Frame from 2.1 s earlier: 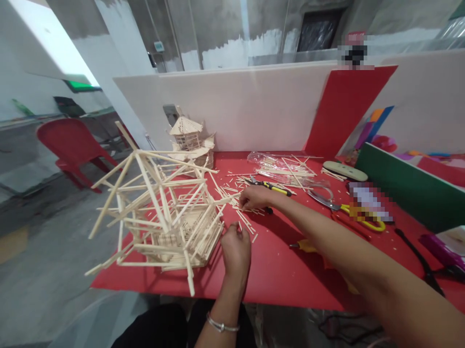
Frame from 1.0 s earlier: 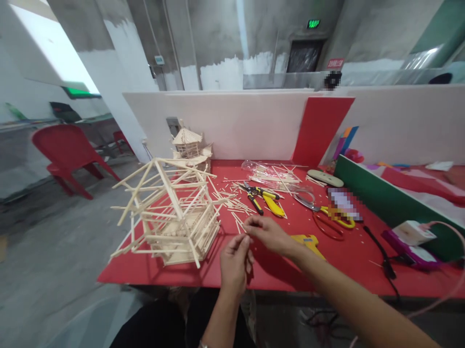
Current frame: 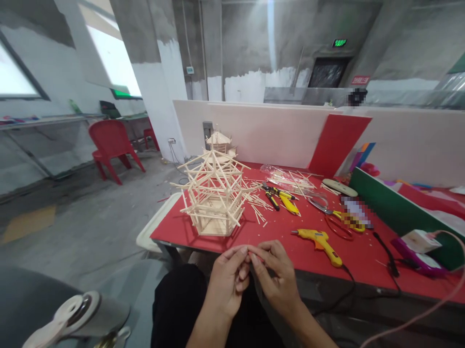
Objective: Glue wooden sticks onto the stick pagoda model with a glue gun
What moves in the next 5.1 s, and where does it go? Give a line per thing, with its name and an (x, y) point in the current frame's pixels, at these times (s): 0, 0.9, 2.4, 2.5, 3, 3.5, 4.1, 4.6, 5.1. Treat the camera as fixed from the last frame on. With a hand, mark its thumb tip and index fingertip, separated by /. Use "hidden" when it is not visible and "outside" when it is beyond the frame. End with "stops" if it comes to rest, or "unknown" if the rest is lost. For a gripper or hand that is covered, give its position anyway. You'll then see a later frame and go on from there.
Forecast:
short wooden stick piece: (248, 249) hidden (267, 237) (266, 234) (260, 236) (260, 235) (250, 239) hidden hidden
left hand: (249, 249)/(248, 253) (243, 248)/(240, 251) (265, 235)/(259, 232) (263, 236)/(257, 233) (261, 237)/(257, 235) (261, 236)/(259, 239) (251, 235)/(251, 238) (234, 237)/(235, 239) (251, 234)/(248, 237)
right hand: (257, 261)/(248, 250) (266, 240)/(260, 246) (275, 242)/(267, 240) (273, 240)/(266, 238) (266, 241)/(260, 239) (266, 240)/(261, 239) (259, 248)/(252, 239) (253, 245)/(248, 238) (276, 237)/(273, 235)

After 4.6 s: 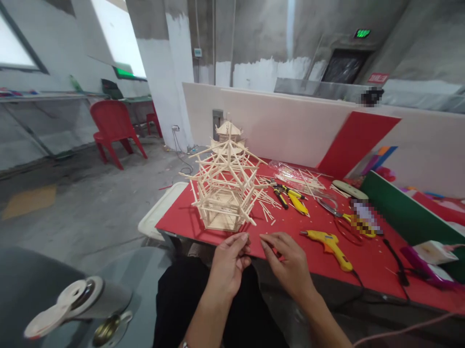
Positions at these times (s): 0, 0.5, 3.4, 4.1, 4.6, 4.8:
yellow hot glue gun: (328, 242) (328, 242) (328, 242) (328, 242) (317, 233) (315, 234)
small roofed stick pagoda: (229, 135) (229, 135) (241, 146) (242, 142) stops
left hand: (248, 235)/(248, 236) (264, 232)/(259, 235) (268, 206)/(265, 213) (271, 207)/(269, 211) (263, 231)/(259, 236) (244, 230)/(242, 231)
right hand: (267, 245)/(260, 237) (288, 237)/(283, 234) (256, 167)/(253, 166) (333, 231)/(330, 232) (318, 241)/(321, 241) (316, 245)/(318, 243)

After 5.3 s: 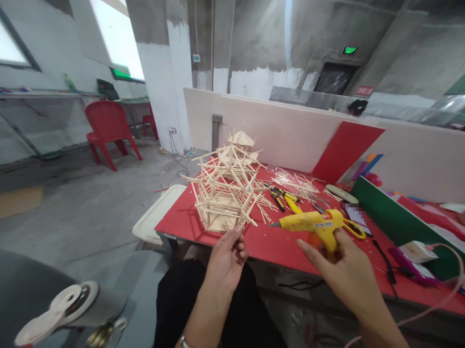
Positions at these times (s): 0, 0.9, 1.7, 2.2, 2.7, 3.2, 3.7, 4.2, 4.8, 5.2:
yellow hot glue gun: (322, 223) (253, 197) (246, 199) (244, 201) (242, 202) (242, 202) (242, 202) (242, 203) (246, 196) (254, 194)
right hand: (304, 245)/(320, 246) (273, 199)/(272, 197) (269, 196)/(260, 195) (265, 196)/(259, 196) (264, 196)/(260, 199) (263, 195)/(260, 199) (264, 195)/(260, 198) (263, 196)/(261, 200) (268, 195)/(261, 190) (278, 194)/(271, 191)

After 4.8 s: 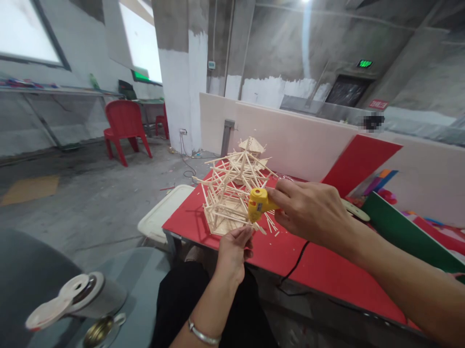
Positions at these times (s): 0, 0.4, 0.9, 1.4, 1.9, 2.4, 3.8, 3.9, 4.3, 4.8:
yellow hot glue gun: (259, 202) (267, 201) (273, 201) (272, 201) (272, 201) (273, 201) (323, 228) (318, 237) (310, 237) (310, 237)
left hand: (255, 226)/(252, 233) (254, 226)/(254, 232) (256, 225)/(254, 230) (255, 224)/(254, 229) (256, 226)/(251, 228) (256, 225)/(252, 227) (270, 248)/(267, 252) (276, 247)/(273, 250) (278, 229)/(275, 231) unknown
right hand: (282, 203)/(274, 197) (292, 202)/(285, 198) (296, 205)/(289, 198) (293, 205)/(288, 198) (293, 206)/(288, 197) (295, 206)/(288, 198) (318, 238)/(322, 242) (316, 243)/(318, 247) (310, 226)/(307, 227) (284, 208)/(281, 210)

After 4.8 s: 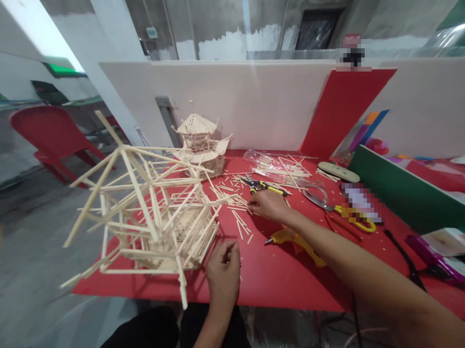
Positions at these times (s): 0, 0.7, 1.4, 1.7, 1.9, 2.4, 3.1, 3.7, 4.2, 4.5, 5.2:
yellow hot glue gun: (293, 238) (293, 238) (293, 238) (293, 238) (293, 238) (293, 238) (292, 237) (305, 233) (257, 236) (227, 229) (187, 238)
short wooden stick piece: hidden hidden hidden hidden (247, 250) (233, 310) (169, 309) (152, 320) (150, 324) (153, 319) (155, 310)
right hand: (253, 207)/(251, 209) (238, 201)/(237, 201) (226, 198)/(227, 196) (232, 206)/(234, 207) (250, 240)/(249, 242) (242, 311)/(239, 311) (315, 263)/(309, 252) (312, 253)/(309, 241) (237, 313)/(289, 290) (205, 298)/(243, 254) (195, 276)/(197, 248)

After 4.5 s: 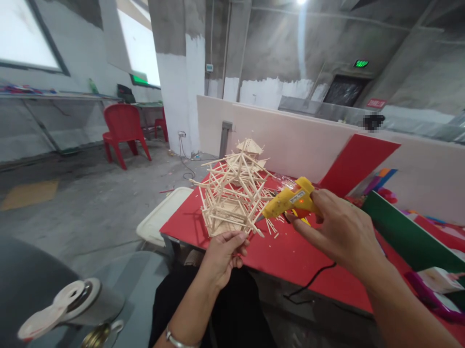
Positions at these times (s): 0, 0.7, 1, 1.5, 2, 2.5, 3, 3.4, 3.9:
yellow hot glue gun: (295, 197) (268, 200) (267, 200) stops
right hand: (292, 214)/(308, 204) (285, 208)/(283, 200) (286, 207)/(283, 199) (285, 205)/(279, 197) (283, 203)/(279, 199) (284, 204)/(277, 198) (281, 207)/(279, 194) (282, 206)/(282, 193) (283, 202)/(278, 192)

